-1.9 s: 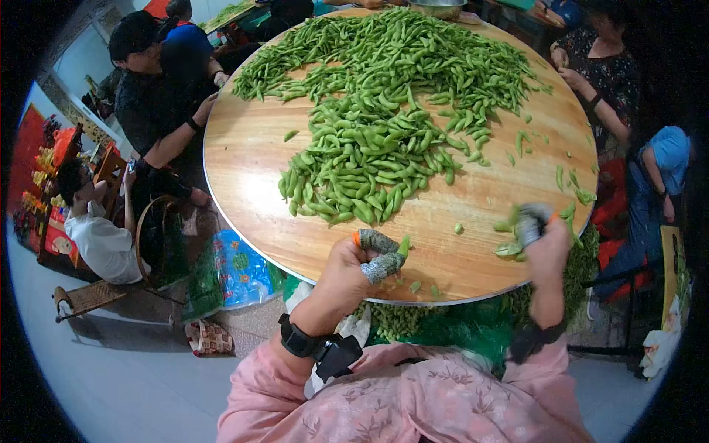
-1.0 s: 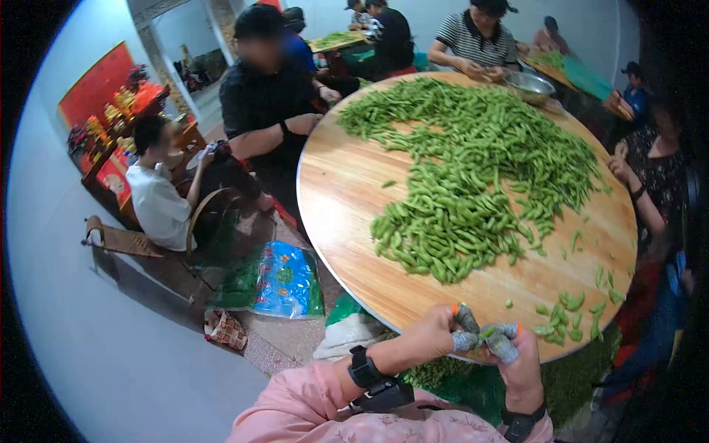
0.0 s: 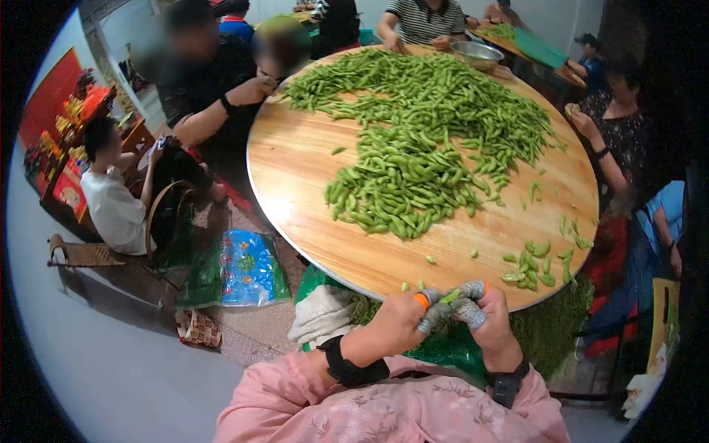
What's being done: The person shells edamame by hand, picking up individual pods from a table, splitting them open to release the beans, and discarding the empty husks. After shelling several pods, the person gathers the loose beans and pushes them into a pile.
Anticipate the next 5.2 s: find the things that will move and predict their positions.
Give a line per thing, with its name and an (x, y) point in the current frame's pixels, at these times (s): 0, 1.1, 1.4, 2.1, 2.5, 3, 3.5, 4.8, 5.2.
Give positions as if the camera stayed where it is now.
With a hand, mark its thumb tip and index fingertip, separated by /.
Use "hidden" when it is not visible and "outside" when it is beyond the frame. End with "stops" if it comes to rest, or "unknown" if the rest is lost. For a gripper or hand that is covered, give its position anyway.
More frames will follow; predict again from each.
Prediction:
green edamame pod: hidden hidden hidden hidden hidden (455, 250) (457, 270) (464, 282) (461, 286)
left hand: (438, 314)/(441, 304) (401, 220)/(406, 214) (389, 221)/(391, 216) (404, 209)/(400, 213) (400, 213)/(401, 212) (447, 252)/(444, 252) (446, 279)/(449, 289) (440, 297)/(442, 284) (453, 283)/(449, 289)
right hand: (456, 304)/(451, 301) (487, 255)/(487, 248) (426, 285)/(422, 276) (475, 289)/(471, 276) (467, 287)/(463, 273) (464, 252)/(458, 238) (474, 273)/(465, 268) (467, 285)/(460, 285) (464, 289)/(464, 287)

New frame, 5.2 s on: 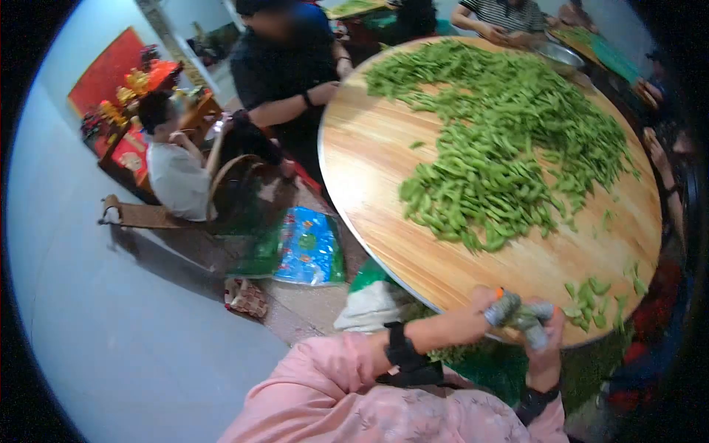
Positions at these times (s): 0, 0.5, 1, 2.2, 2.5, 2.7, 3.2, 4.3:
green edamame pod: (521, 317) (506, 313) (607, 306) hidden hidden hidden hidden hidden
left hand: (515, 313)/(508, 317) (497, 318)/(498, 319) (451, 249)/(444, 235) (469, 276)/(482, 261) (452, 253)/(451, 242) (455, 265)/(458, 255) (495, 319)/(500, 303) (484, 332)/(491, 319)
right hand: (523, 321)/(523, 318) (513, 321)/(510, 314) (605, 309)/(607, 300) (606, 322)/(610, 306) (529, 334)/(525, 323) (529, 320)/(529, 305) (520, 306)/(513, 294) (514, 322)/(509, 315)

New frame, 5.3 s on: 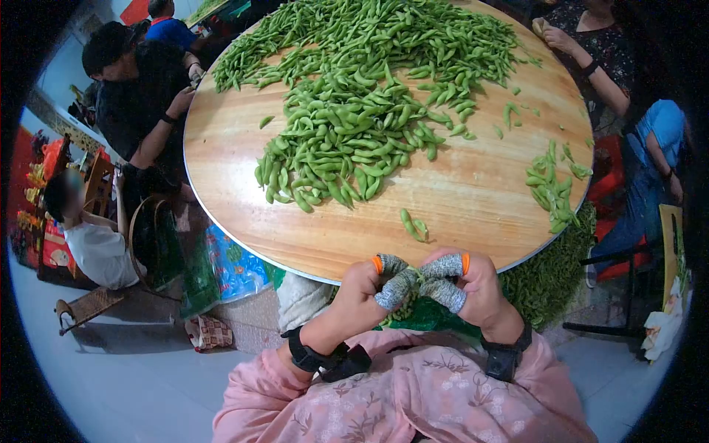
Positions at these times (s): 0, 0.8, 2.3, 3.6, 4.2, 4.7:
green edamame pod: (409, 224) (415, 227) (428, 273) (410, 269) hidden hidden
shelled green bean: hidden (468, 232) (468, 232) (468, 232) (445, 245) hidden
left hand: (410, 275)/(408, 284) (390, 238)/(404, 214) (404, 287)/(412, 271) (388, 288)/(400, 270) (324, 250)/(327, 227) (296, 219)/(284, 218)
right hand: (428, 286)/(426, 274) (568, 223)/(569, 211) (439, 280)/(433, 273) (429, 271)/(425, 259) (462, 237)/(461, 228) (427, 283)/(414, 271)

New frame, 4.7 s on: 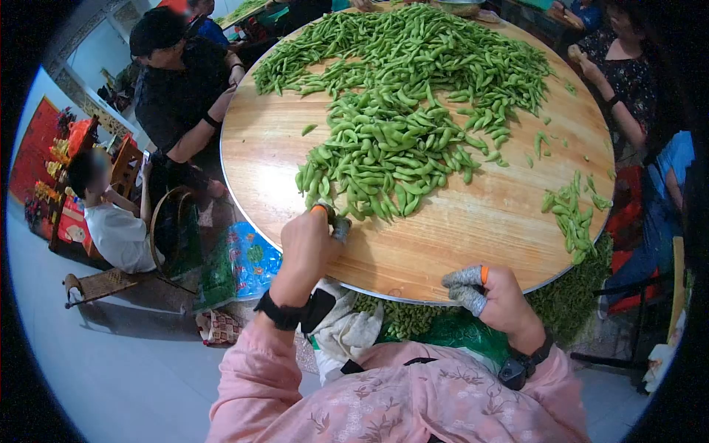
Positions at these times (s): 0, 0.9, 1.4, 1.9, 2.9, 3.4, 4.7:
green edamame pod: hidden (442, 276) (440, 283) (438, 285) (442, 279) (430, 286) hidden
green edamame pod: hidden (368, 243) (368, 243) (368, 243) (368, 243) (368, 243) (439, 273)
left hand: (335, 227)/(323, 225) (425, 295)/(426, 285) (428, 305)/(428, 295) (437, 293)/(431, 295) (429, 298)/(433, 284) (419, 273)/(426, 280) (427, 282)/(426, 268)
right hand: (456, 298)/(446, 286) (459, 278)/(448, 273) (452, 283)/(445, 284) (445, 290)/(439, 283) (449, 284)/(445, 284) (444, 296)/(442, 284) (456, 277)/(446, 266)

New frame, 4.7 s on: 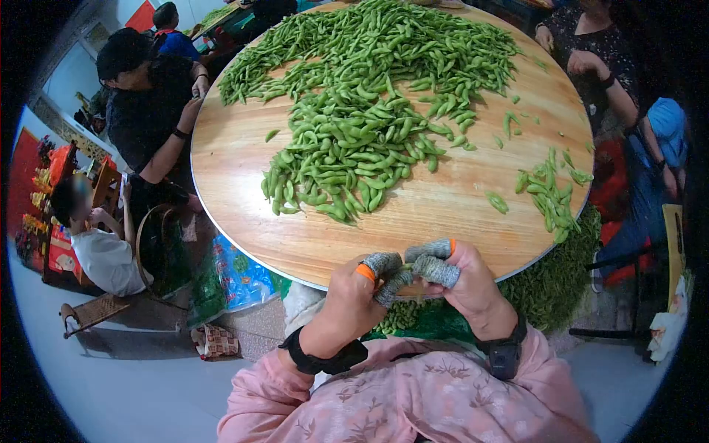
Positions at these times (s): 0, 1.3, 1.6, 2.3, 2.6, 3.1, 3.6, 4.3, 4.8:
green edamame pod: (407, 267) (433, 264) (412, 267) (393, 257) (405, 269) (417, 299) (414, 302) (407, 284) (491, 235)
left hand: (395, 277)/(392, 264) (415, 288)/(416, 280) (411, 278)/(406, 280) (385, 270)/(385, 262) (393, 285)/(395, 274) (395, 317)/(398, 306) (391, 324)/(394, 307) (395, 290)/(398, 305) (388, 318)/(394, 307)
right hand: (423, 270)/(412, 259) (446, 262)/(441, 260) (431, 269)/(425, 262) (405, 254)/(398, 250) (415, 267)/(403, 260) (427, 304)/(414, 292) (427, 311)/(410, 300) (418, 296)/(408, 286) (507, 238)/(509, 211)

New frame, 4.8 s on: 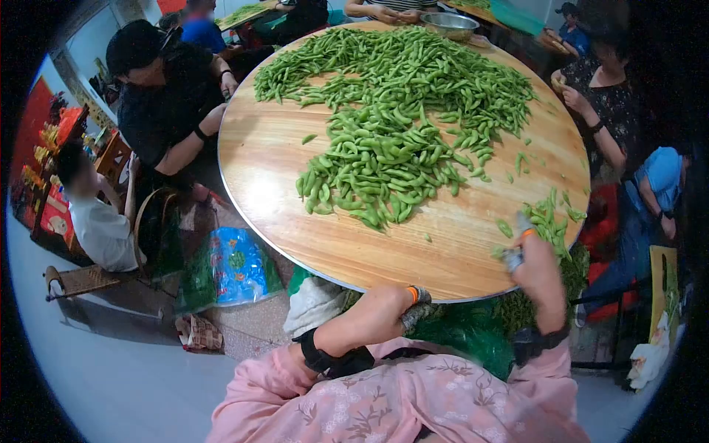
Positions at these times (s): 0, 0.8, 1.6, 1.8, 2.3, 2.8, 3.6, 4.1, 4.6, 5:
green edamame pod: (501, 253) (518, 242) stops
shelled green bean: (428, 237) (428, 237) (428, 237) (428, 237) (428, 237) (428, 237) (427, 264) hidden hidden hidden
left hand: (414, 314)/(419, 305) (194, 289)/(241, 285) (189, 415)/(199, 393) (163, 430)/(174, 400) unknown
right hand: (514, 256)/(516, 234) (619, 286)/(624, 223) unknown

